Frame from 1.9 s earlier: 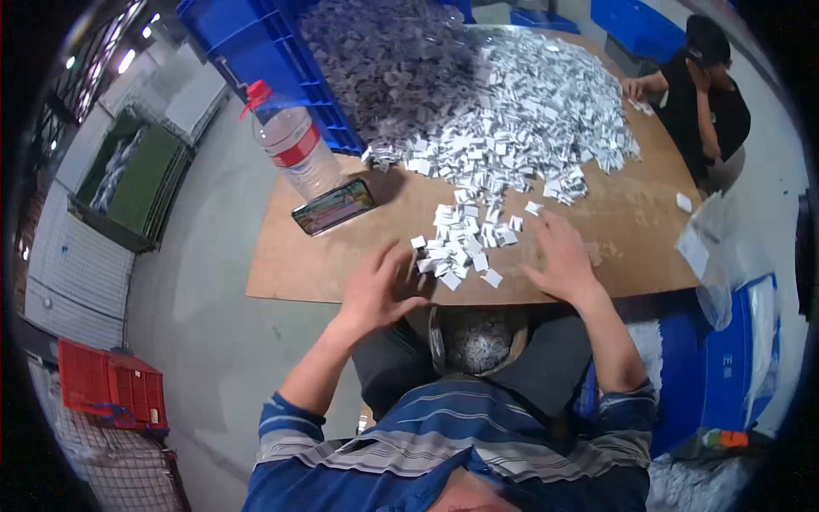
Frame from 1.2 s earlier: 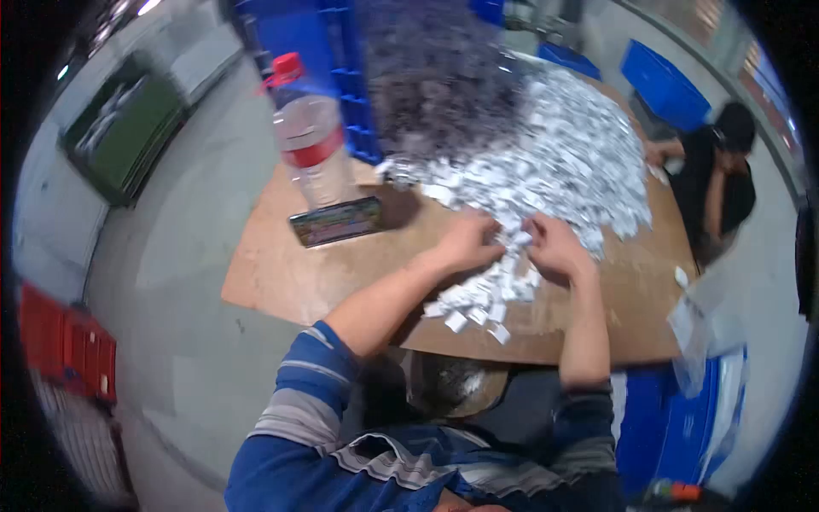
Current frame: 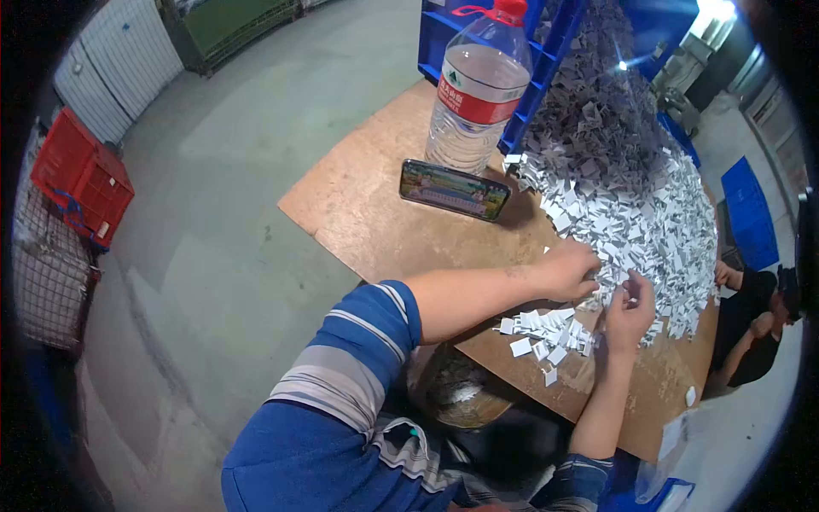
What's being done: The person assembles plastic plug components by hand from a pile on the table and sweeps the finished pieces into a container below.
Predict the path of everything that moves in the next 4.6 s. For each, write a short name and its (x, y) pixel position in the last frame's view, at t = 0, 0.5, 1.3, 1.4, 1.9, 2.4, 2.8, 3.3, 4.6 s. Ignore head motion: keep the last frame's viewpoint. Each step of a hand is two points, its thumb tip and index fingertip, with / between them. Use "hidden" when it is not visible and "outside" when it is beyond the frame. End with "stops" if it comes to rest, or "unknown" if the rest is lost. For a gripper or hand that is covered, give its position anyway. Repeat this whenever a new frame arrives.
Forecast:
handful of small white plastic plug parts: hidden hidden hidden hidden hidden hidden hidden (607, 319) (619, 294)
left hand: (591, 287)/(593, 268) (576, 285)/(579, 278) (570, 275)/(579, 278) (573, 278)/(583, 281) (582, 267)/(585, 264) (577, 283)/(585, 273) (576, 286)/(588, 281) (579, 278)/(584, 279) (576, 281)/(587, 272)
right hand: (621, 287)/(624, 275) (576, 258)/(575, 252) (595, 304)/(601, 294) (590, 299)/(597, 288) (598, 286)/(599, 277) (592, 303)/(592, 300) (598, 296)/(596, 290) (604, 300)/(600, 298) (624, 289)/(619, 285)

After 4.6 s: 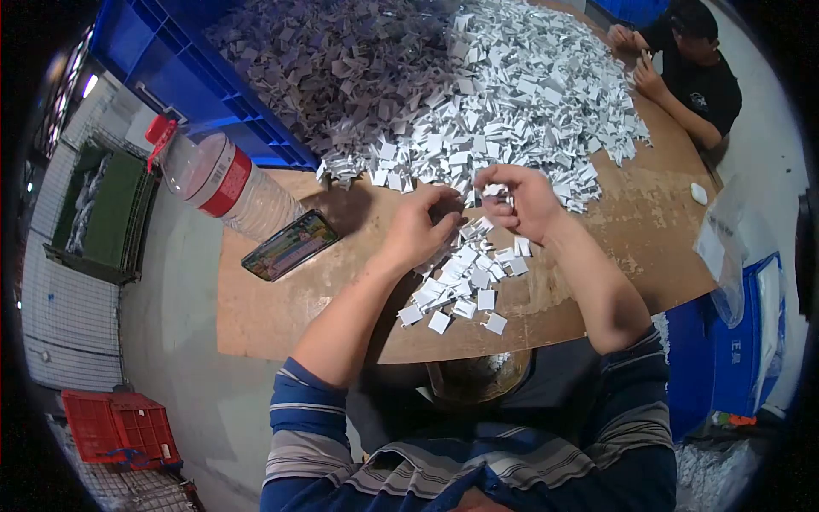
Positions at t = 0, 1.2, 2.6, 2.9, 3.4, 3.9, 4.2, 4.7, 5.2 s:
handful of small white plastic plug parts: (495, 192) (502, 205) (499, 204) (489, 215) (506, 202) (527, 205) (498, 213) hidden hidden
left hand: (450, 217)/(454, 199) (446, 209)/(449, 197) (467, 230)/(465, 206) (467, 223)/(464, 209) (465, 205)/(467, 195) (463, 216)/(460, 187) (476, 240)/(477, 212) (475, 237)/(466, 216) (462, 227)/(457, 208)
right hand: (495, 183)/(487, 185) (486, 214)/(473, 209) (492, 215)/(491, 199) (483, 227)/(487, 211) (483, 210)/(498, 217) (499, 174)/(508, 190) (486, 227)/(482, 233) (483, 219)/(472, 219) (489, 216)/(478, 200)

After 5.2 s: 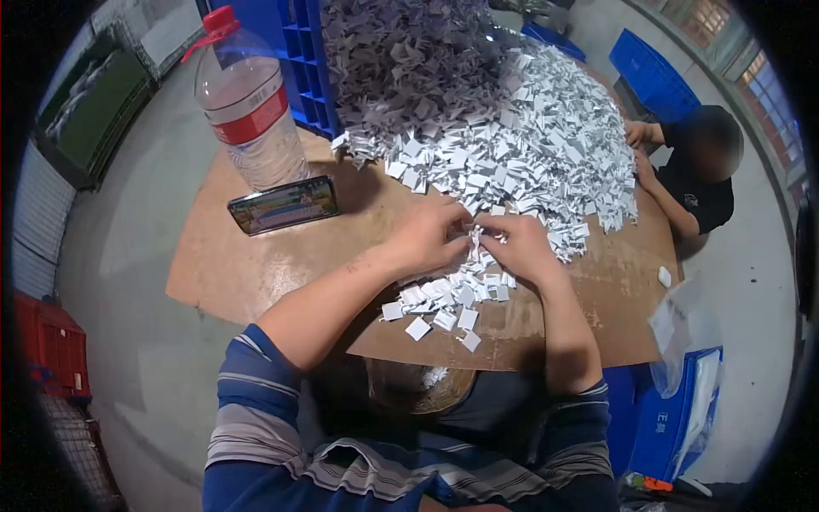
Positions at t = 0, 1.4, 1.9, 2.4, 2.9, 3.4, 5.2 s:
handful of small white plastic plug parts: hidden (548, 222) (519, 222) (514, 221) (510, 221) (507, 221) hidden
left hand: (463, 242)/(464, 224) (462, 241)/(464, 226) (464, 254)/(464, 246) (471, 242)/(464, 228) (477, 238)/(462, 228) (352, 248)/(337, 253) (297, 213)/(281, 246)
right hand: (490, 240)/(483, 223) (561, 203)/(556, 195) (500, 221)/(498, 218) (495, 227)/(490, 222) (494, 215)/(500, 214) (492, 222)/(497, 222) unknown

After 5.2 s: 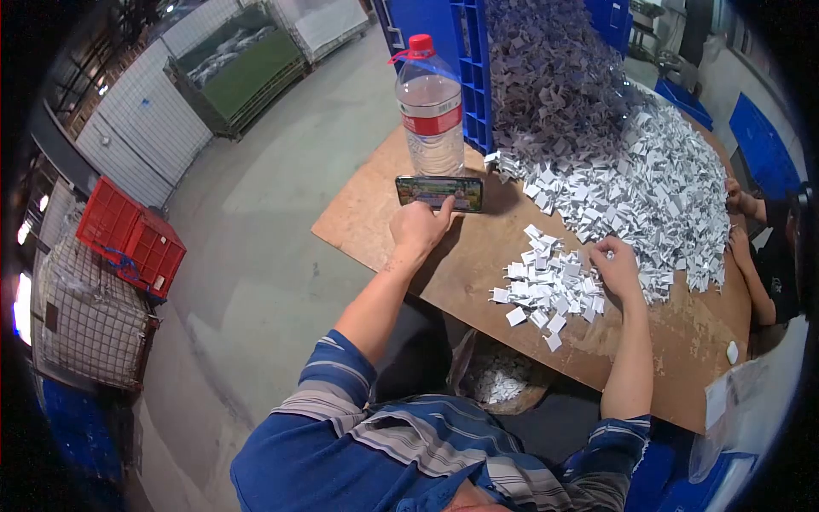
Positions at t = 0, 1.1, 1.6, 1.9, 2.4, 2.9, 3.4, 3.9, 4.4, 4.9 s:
handful of small white plastic plug parts: hidden (614, 261) (637, 256) (617, 260) (620, 259) (620, 249) (617, 252) (610, 258) (595, 258) (612, 253)
left hand: (448, 201)/(427, 224) (562, 235)/(572, 232) (568, 259)/(577, 254) (574, 251)/(575, 250) (577, 261)/(580, 256) (569, 270)/(574, 258) (568, 245)/(571, 243) (568, 247)/(576, 234) (570, 247)/(570, 244) (568, 234)/(562, 239)

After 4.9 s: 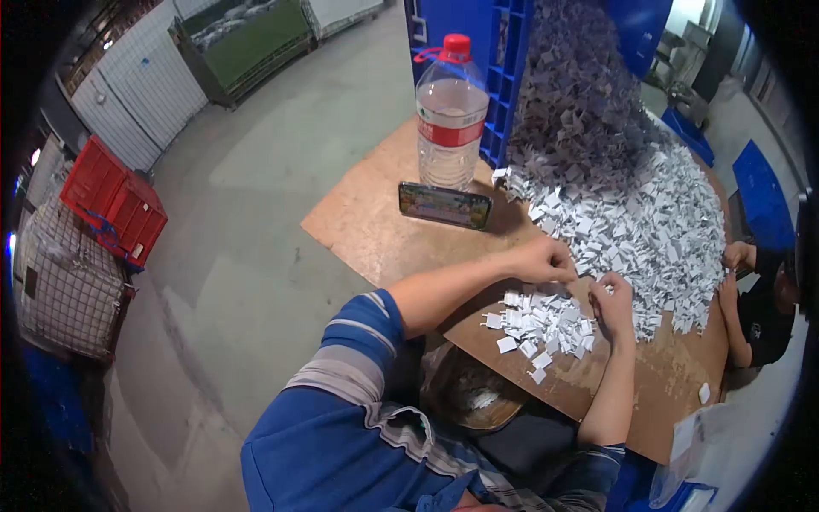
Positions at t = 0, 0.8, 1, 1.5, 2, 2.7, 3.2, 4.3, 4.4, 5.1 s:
left hand: (570, 267)/(563, 270) (422, 216)/(405, 231) (422, 215)/(407, 230) (419, 215)/(405, 229) (419, 214)/(405, 230) (434, 223)/(415, 239) (450, 216)/(426, 238) (567, 280)/(575, 265) (567, 281)/(573, 265) (571, 248)/(573, 242)

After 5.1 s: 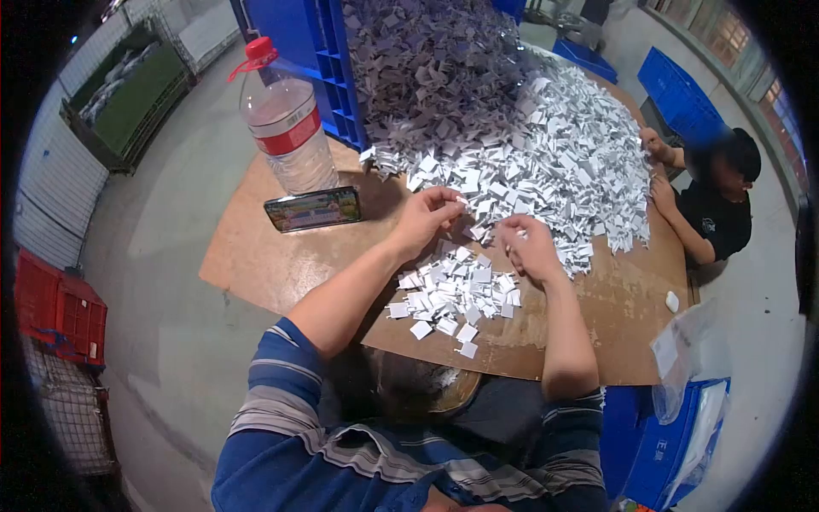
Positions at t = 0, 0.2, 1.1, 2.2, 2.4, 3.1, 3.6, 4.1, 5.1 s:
handful of small white plastic plug parts: (520, 237) (517, 237) (507, 239) (499, 239) (500, 237) (500, 237) (501, 237) (510, 234) (503, 237)
left hand: (458, 207)/(459, 200) (476, 228)/(479, 217) (467, 241)/(465, 232) (320, 223)/(311, 243) (318, 224)/(311, 242) (313, 225)/(306, 244) (322, 224)/(309, 249) (464, 234)/(454, 219) (476, 239)/(474, 231)
right hand: (499, 236)/(500, 234) (516, 217)/(507, 216) (491, 242)/(494, 236) stops

